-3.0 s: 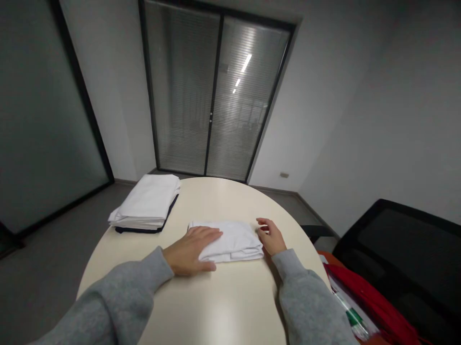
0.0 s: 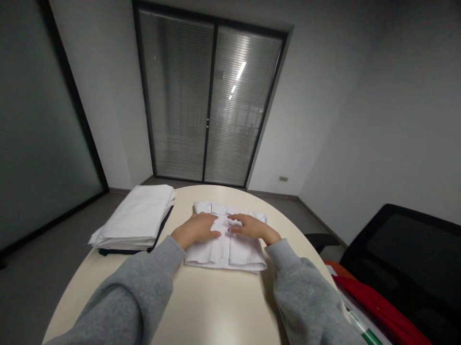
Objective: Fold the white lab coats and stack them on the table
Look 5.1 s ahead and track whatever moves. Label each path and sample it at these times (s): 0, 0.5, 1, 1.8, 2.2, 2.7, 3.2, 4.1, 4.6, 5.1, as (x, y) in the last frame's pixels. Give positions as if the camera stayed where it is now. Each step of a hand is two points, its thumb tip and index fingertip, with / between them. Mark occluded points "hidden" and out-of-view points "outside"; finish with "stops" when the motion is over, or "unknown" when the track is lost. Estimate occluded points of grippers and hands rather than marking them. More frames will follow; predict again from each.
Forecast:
white lab coat: (226, 238) (223, 254) (220, 284) (220, 281) (223, 286) (221, 291) (218, 290) (221, 300) (223, 286) (222, 256)
left hand: (217, 234)/(218, 219) (200, 248)/(214, 247) outside (203, 272)/(197, 255) (202, 272)/(198, 253) (199, 271)/(197, 250) (196, 252)/(200, 238) outside/(212, 326) (227, 249)/(224, 231) (228, 247)/(225, 230)
right hand: (233, 231)/(231, 218) (246, 253)/(240, 256) outside (272, 264)/(259, 232) (291, 261)/(283, 237) outside/(239, 335) outside outside (235, 239)/(229, 228) (236, 188)/(238, 185)

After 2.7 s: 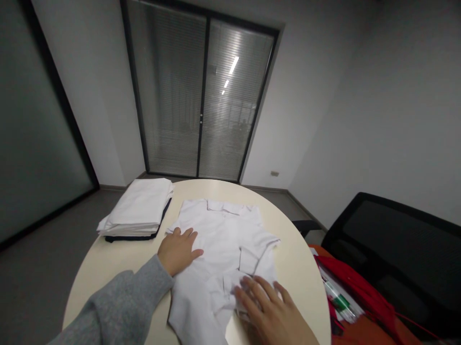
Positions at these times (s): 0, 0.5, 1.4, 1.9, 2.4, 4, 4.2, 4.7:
white lab coat: (220, 264) (217, 261) (220, 268) (221, 261) (219, 239) (222, 259) (221, 261) (227, 259)
left hand: (199, 250)/(197, 234) (196, 235)/(200, 223) (207, 301)/(214, 283) (224, 232)/(220, 218) (224, 230)/(221, 217) (227, 240)/(226, 221) (225, 239)/(220, 238) (174, 177)/(169, 177)
right hand: (253, 310)/(235, 293) (290, 305)/(271, 299) (239, 342)/(232, 323) (231, 222)/(225, 214) (230, 180)/(232, 177) (274, 196)/(274, 192) (264, 201)/(269, 186) (248, 219)/(248, 213)

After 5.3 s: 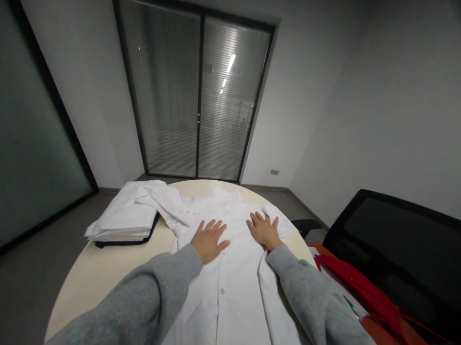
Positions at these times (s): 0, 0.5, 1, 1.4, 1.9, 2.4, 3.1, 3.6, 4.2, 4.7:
white lab coat: (222, 264) (222, 262) (222, 265) (222, 263) (221, 281) (223, 286) (222, 283) (224, 283) (218, 266) (225, 265)
left hand: (229, 244)/(228, 228) (201, 217)/(198, 202) (220, 261)/(225, 243) (173, 334)/(197, 294) outside outside (148, 335)/(152, 292) (159, 294)/(159, 289) (184, 220)/(190, 218) (115, 143)/(90, 124)
right hand: (249, 222)/(251, 214) (256, 219)/(260, 212) (256, 220)/(257, 212) (249, 241)/(243, 224) outside/(220, 301) outside (260, 342)/(256, 293) outside/(254, 324) (214, 243)/(213, 243) (216, 245)/(212, 241)

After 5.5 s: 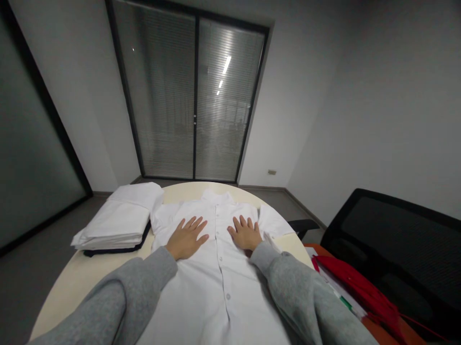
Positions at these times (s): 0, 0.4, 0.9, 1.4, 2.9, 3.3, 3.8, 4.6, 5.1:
white lab coat: (219, 266) (219, 266) (221, 269) (219, 268) hidden (215, 269) (220, 272) (225, 280) (226, 277)
right hand: (231, 227)/(236, 218) (258, 216)/(260, 211) (271, 222)/(269, 219) (261, 216)/(255, 207) (221, 238)/(215, 230) (231, 230)/(230, 228) (264, 234)/(256, 221) (278, 241)/(273, 238) (284, 240)/(280, 238)

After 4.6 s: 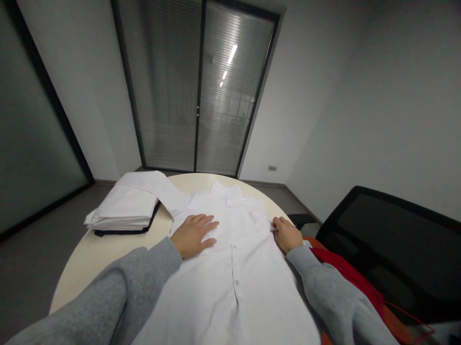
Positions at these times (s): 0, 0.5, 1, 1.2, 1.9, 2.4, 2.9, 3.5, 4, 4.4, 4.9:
left hand: (214, 238)/(217, 224) (204, 226)/(207, 220) (202, 234)/(194, 241) (186, 221)/(180, 230) (202, 326)/(219, 280) (192, 338)/(210, 283) (194, 334)/(210, 283) (193, 314)/(205, 277) (190, 300)/(201, 280) (199, 244)/(204, 240) (197, 243)/(198, 246)
right hand: (277, 230)/(273, 227) (284, 229)/(280, 228) (248, 219)/(249, 211) (249, 219)/(249, 210) (248, 218)/(252, 208) (257, 213)/(260, 205) (268, 209)/(268, 210) (254, 212)/(255, 205) (265, 208)/(262, 200) (273, 230)/(266, 217) (278, 229)/(274, 216)

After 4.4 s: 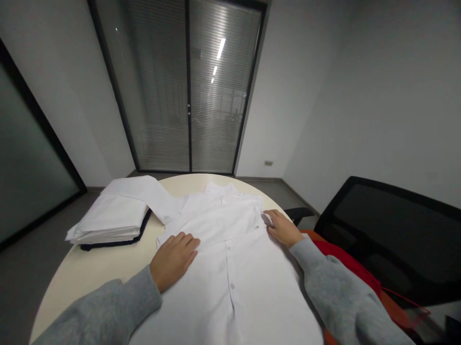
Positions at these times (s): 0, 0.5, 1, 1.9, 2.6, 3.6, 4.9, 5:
white lab coat: (224, 261) (225, 261) (225, 260) (218, 256) (222, 258) (212, 260) stops
left hand: (194, 250)/(199, 245) (191, 249)/(193, 252) (192, 252)/(194, 252) (199, 264)/(203, 241) (195, 266)/(200, 241) (179, 236)/(177, 219) (127, 176)/(126, 177) (132, 167)/(129, 165)
right hand: (271, 228)/(263, 215) (275, 226)/(271, 213) (279, 211)/(275, 208) (240, 201)/(242, 190) (247, 206)/(251, 198) (232, 211)/(234, 202) stops

